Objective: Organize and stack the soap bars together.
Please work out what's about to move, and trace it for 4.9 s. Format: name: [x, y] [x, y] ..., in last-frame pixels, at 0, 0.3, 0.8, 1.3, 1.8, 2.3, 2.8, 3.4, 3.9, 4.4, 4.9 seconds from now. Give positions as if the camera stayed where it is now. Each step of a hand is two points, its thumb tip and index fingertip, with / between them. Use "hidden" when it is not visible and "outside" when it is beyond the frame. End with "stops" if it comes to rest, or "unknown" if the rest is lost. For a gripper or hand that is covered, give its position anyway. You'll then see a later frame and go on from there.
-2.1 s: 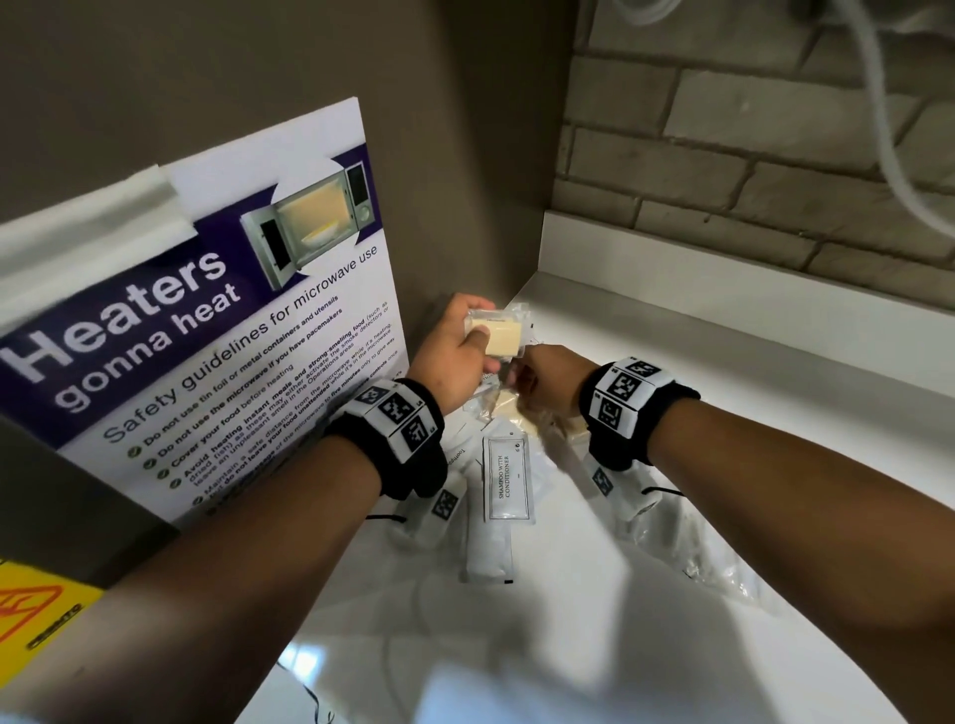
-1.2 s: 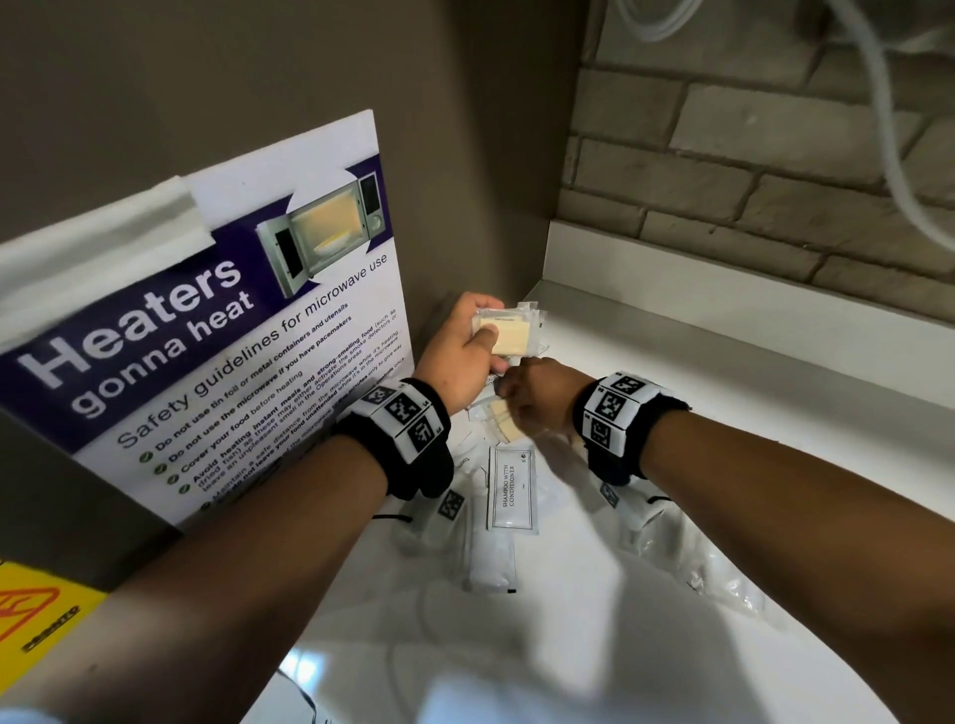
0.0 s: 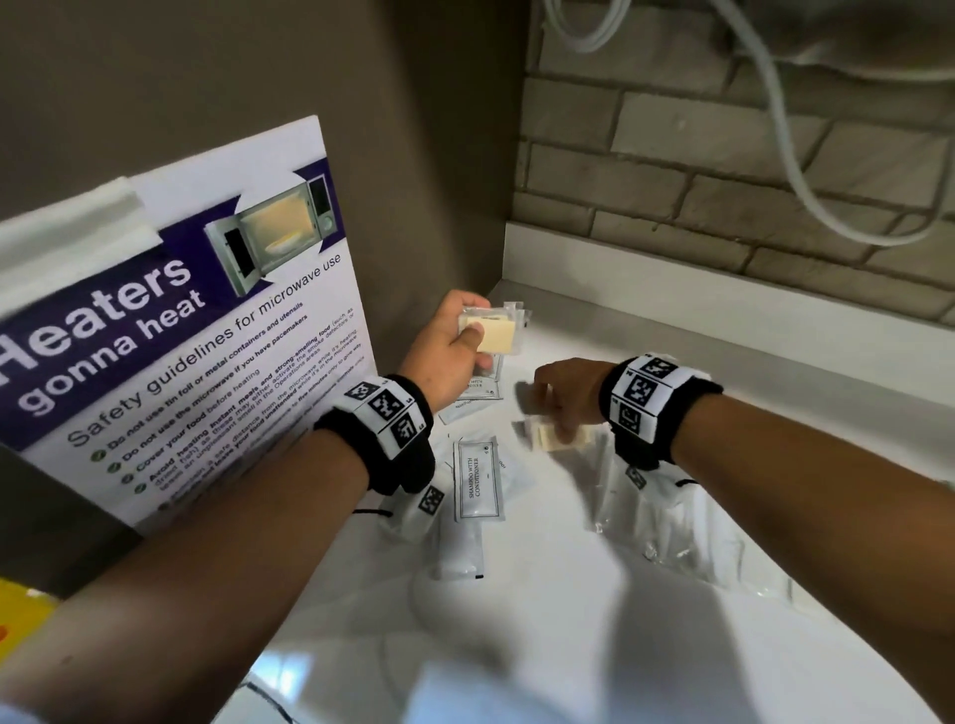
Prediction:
stack of wrapped soap bars: [489, 331] [497, 333] [487, 332] [540, 419] [570, 456] [530, 430] [542, 439] [615, 616] stops
wrapped soap bar: [555, 434] [549, 427] [545, 423] [573, 456] [598, 506] [582, 502] [576, 506] [620, 588] hidden hidden hidden
left hand: [473, 326]/[489, 309] [479, 327]/[495, 310] [470, 325]/[485, 309] [534, 408]/[561, 398] [589, 443]/[581, 434] [513, 412]/[519, 386] [526, 415]/[535, 394] [589, 583]/[603, 563] [607, 654]/[605, 576] [606, 634]/[612, 565] [613, 641]/[623, 581]
right hand: [568, 437]/[549, 407] [562, 425]/[536, 400] [554, 430]/[524, 383] [573, 471]/[579, 435] [574, 484]/[593, 437] [597, 518]/[596, 459] [603, 519]/[599, 498] [657, 630]/[653, 622] [630, 638]/[618, 568] [682, 621]/[682, 623] [649, 656]/[647, 623]

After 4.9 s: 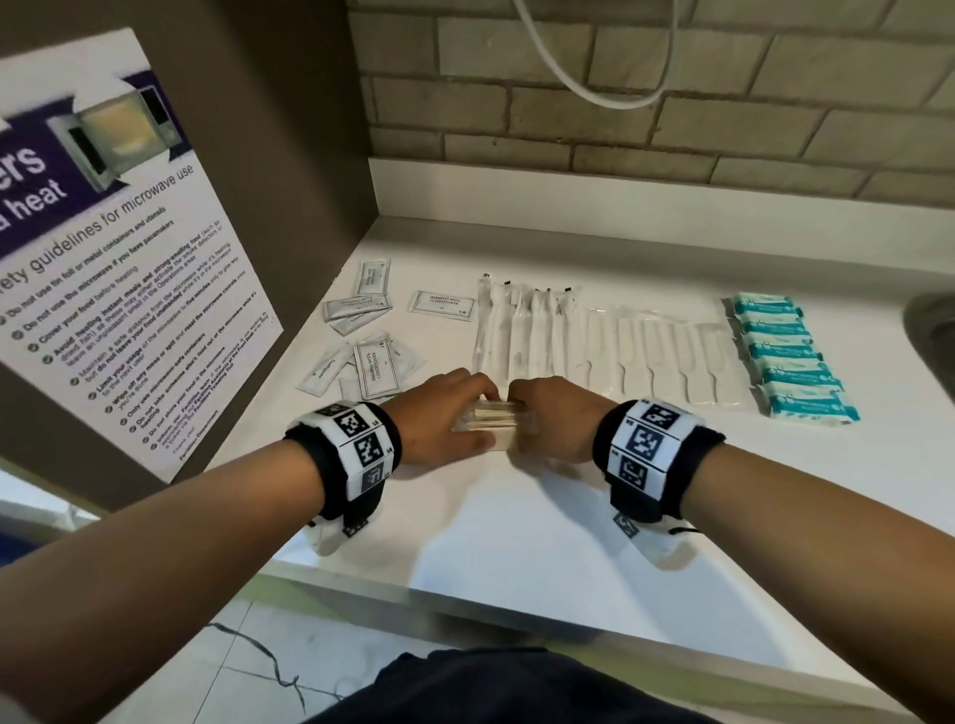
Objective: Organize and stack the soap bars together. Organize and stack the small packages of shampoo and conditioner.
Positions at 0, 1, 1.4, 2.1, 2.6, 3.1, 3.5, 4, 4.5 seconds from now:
stack of wrapped soap bars: [494, 419] [488, 417] [481, 417] [492, 413] [491, 418] [487, 378] [436, 254] [375, 185] [427, 239]
white shampoo sachet: [442, 305] [442, 305] [442, 305] [442, 305] [442, 305] [442, 305] [431, 300] [422, 296] hidden
left hand: [492, 439]/[496, 401] [497, 444]/[483, 410] [483, 438]/[479, 408] [484, 434]/[491, 403] [487, 438]/[493, 410] [486, 406]/[481, 381] [436, 278]/[429, 256] [381, 199]/[376, 191] [441, 251]/[420, 258]
right hand: [519, 441]/[516, 423] [501, 444]/[492, 417] [506, 439]/[499, 423] [499, 446]/[500, 419] [503, 449]/[499, 419] [500, 405]/[505, 390] [453, 290]/[460, 261] [417, 308]/[424, 291] [404, 340]/[408, 339]

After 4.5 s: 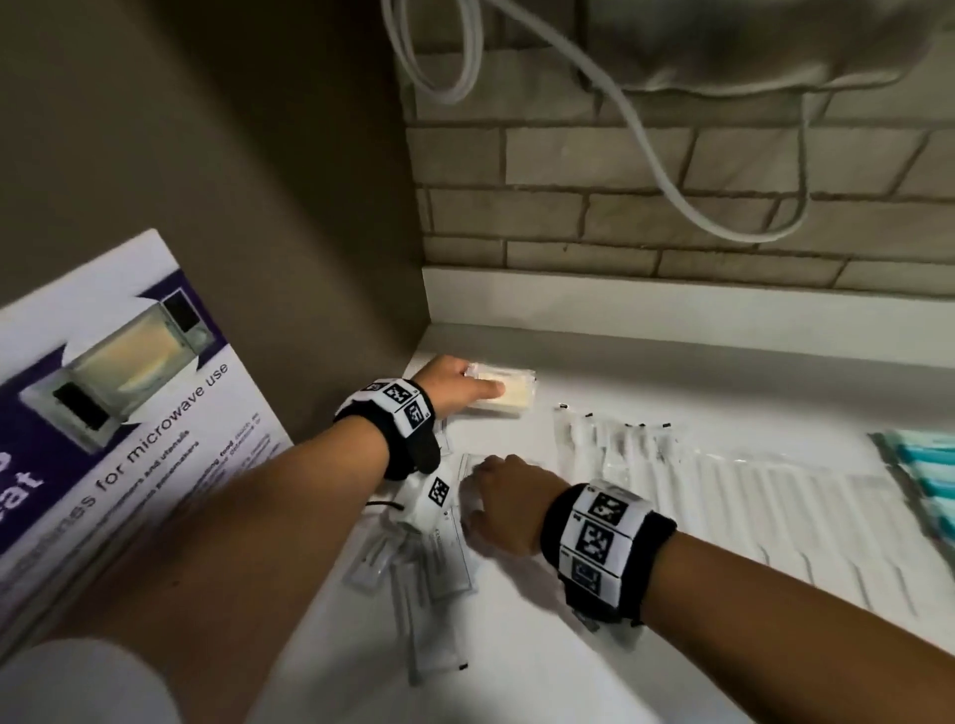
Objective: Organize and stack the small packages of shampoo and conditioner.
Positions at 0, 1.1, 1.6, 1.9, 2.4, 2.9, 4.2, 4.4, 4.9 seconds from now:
stack of wrapped soap bars: [501, 388] [505, 410] stops
stack of shampoo and conditioner sachets: hidden hidden hidden hidden [446, 384] [454, 440] [367, 385] [370, 377] [384, 387]
white shampoo sachet: hidden [472, 466] [463, 464] [473, 466] [478, 425] [491, 451] hidden hidden hidden
white shampoo sachet: [448, 555] [448, 555] [448, 555] [448, 555] [448, 555] [448, 555] [422, 540] [405, 469] [411, 492]
left hand: [513, 389]/[485, 392] [437, 379]/[427, 385] [422, 421]/[414, 420] [425, 419]/[404, 401] [445, 394]/[446, 379] [441, 446]/[436, 407] [311, 378]/[335, 343] [317, 368]/[340, 334] [333, 381]/[357, 347]
right hand: [474, 513]/[476, 501] [494, 456]/[477, 445] [497, 458]/[477, 455] [499, 464]/[481, 456] [497, 431]/[486, 415] [504, 452]/[510, 423] [435, 545]/[419, 525] [406, 477]/[409, 448] [407, 481]/[400, 456]

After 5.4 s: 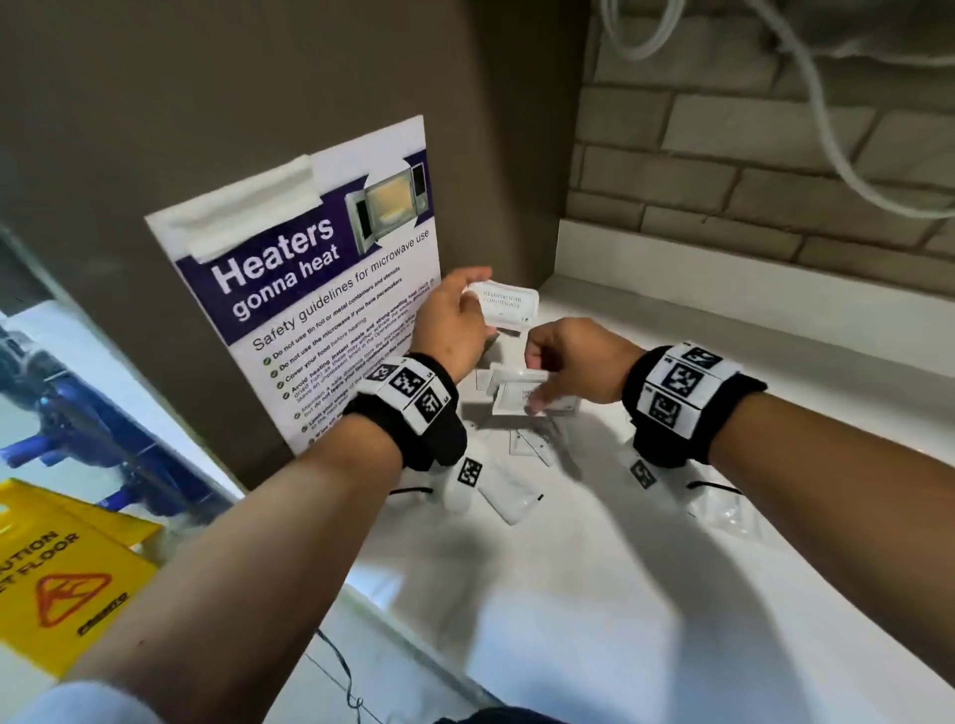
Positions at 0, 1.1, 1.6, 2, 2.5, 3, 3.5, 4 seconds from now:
stack of shampoo and conditioner sachets: [503, 306] [490, 360] [532, 428] [560, 445] [560, 442] [563, 444] [552, 434] [562, 439]
white shampoo sachet: [507, 494] [493, 462] [547, 411] [570, 427] [578, 370] [597, 388] [565, 431] hidden
left hand: [472, 290]/[495, 269] [469, 345]/[477, 323] [545, 382]/[549, 404] [546, 415]/[563, 420] [534, 414]/[557, 420] [542, 411]/[562, 417] [537, 395]/[551, 407] [558, 440]/[576, 397]
right hand: [532, 413]/[542, 377] [508, 490]/[505, 487] [552, 439]/[568, 395] [594, 443]/[585, 393] [599, 373]/[602, 367] [577, 390]/[576, 384] [565, 430]/[546, 400] [569, 488]/[581, 419]

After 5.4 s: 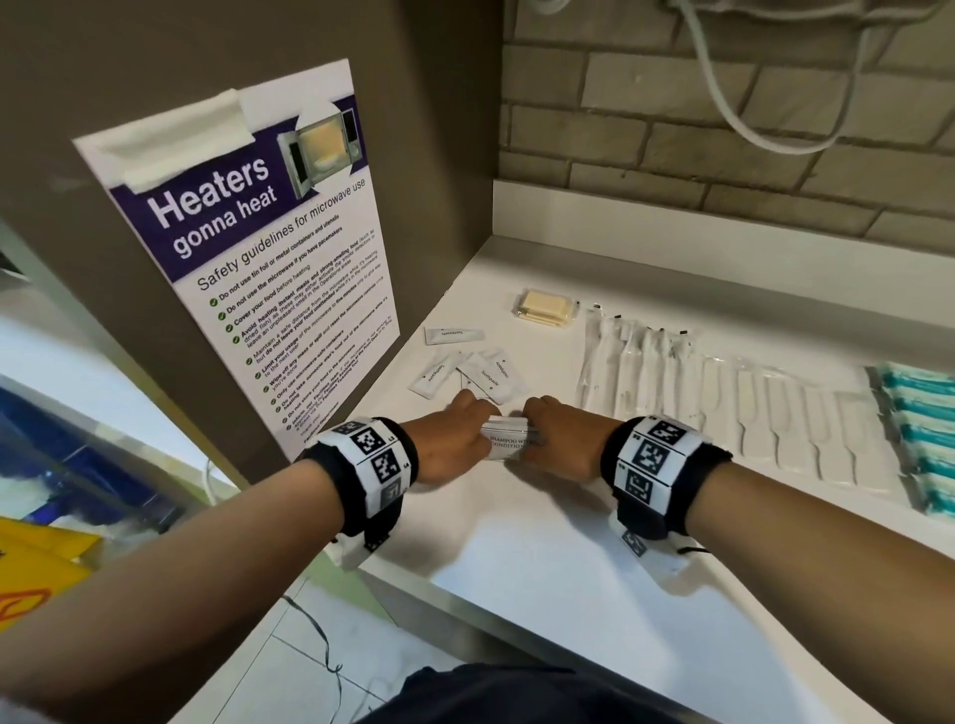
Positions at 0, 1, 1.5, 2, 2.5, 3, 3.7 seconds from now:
bunch of slim white sachets: [440, 373] [440, 373] [447, 351] [461, 314] [461, 309] [464, 288] [455, 264]
slim white sachet: [503, 370] [503, 370] [495, 357] [502, 344] [504, 322] [491, 319] hidden
left hand: [483, 438]/[490, 426] [463, 390]/[466, 379] [438, 363]/[420, 359] [466, 359]/[454, 352] [472, 350]/[460, 297] [474, 304]/[474, 300] [449, 274]/[445, 259]
right hand: [509, 455]/[518, 430] [513, 413]/[516, 391] [486, 389]/[517, 371] [522, 353]/[528, 359] [528, 331]/[521, 325] [508, 314]/[498, 312] [515, 371]/[485, 352]

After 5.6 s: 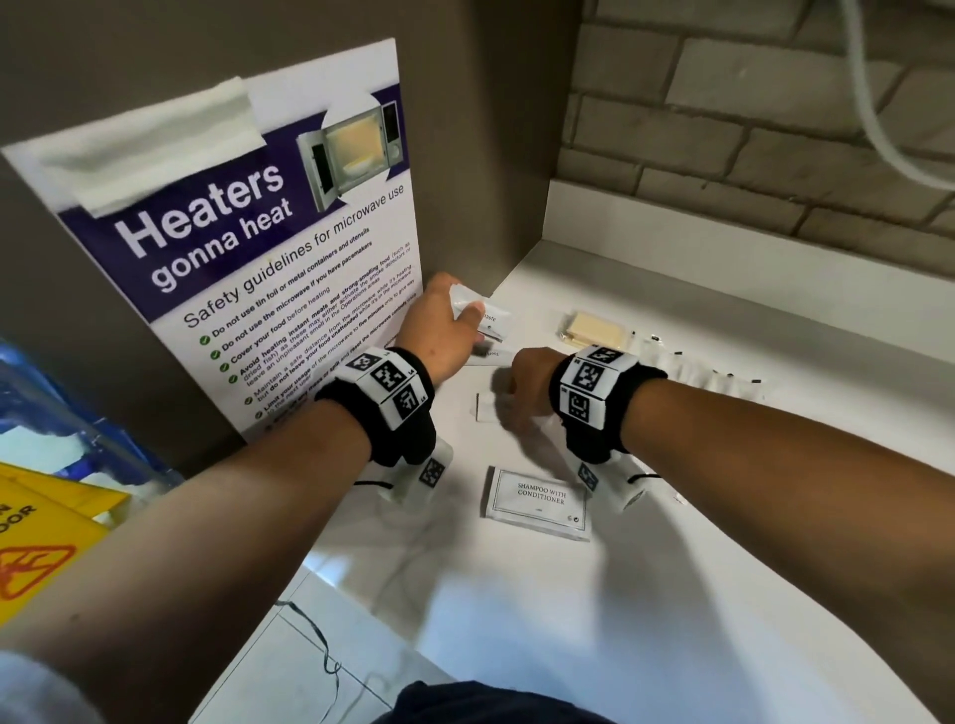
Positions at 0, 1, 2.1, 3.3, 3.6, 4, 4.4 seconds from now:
bunch of slim white sachets: [479, 313] [479, 311] [508, 315] [537, 364] [537, 388] [543, 397] [547, 394]
slim white sachet: [491, 408] [501, 312] [535, 357] hidden hidden hidden hidden
left hand: [473, 300]/[466, 288] [472, 305]/[476, 287] [495, 311]/[513, 286] [538, 369]/[533, 357] [518, 386]/[524, 374] [520, 401]/[525, 387] [514, 396]/[521, 390]
right hand: [516, 416]/[517, 391] [499, 334]/[508, 300] [544, 352]/[535, 337] [562, 390]/[563, 374] [542, 397]/[544, 377] [555, 407]/[552, 396] [566, 401]/[565, 411]

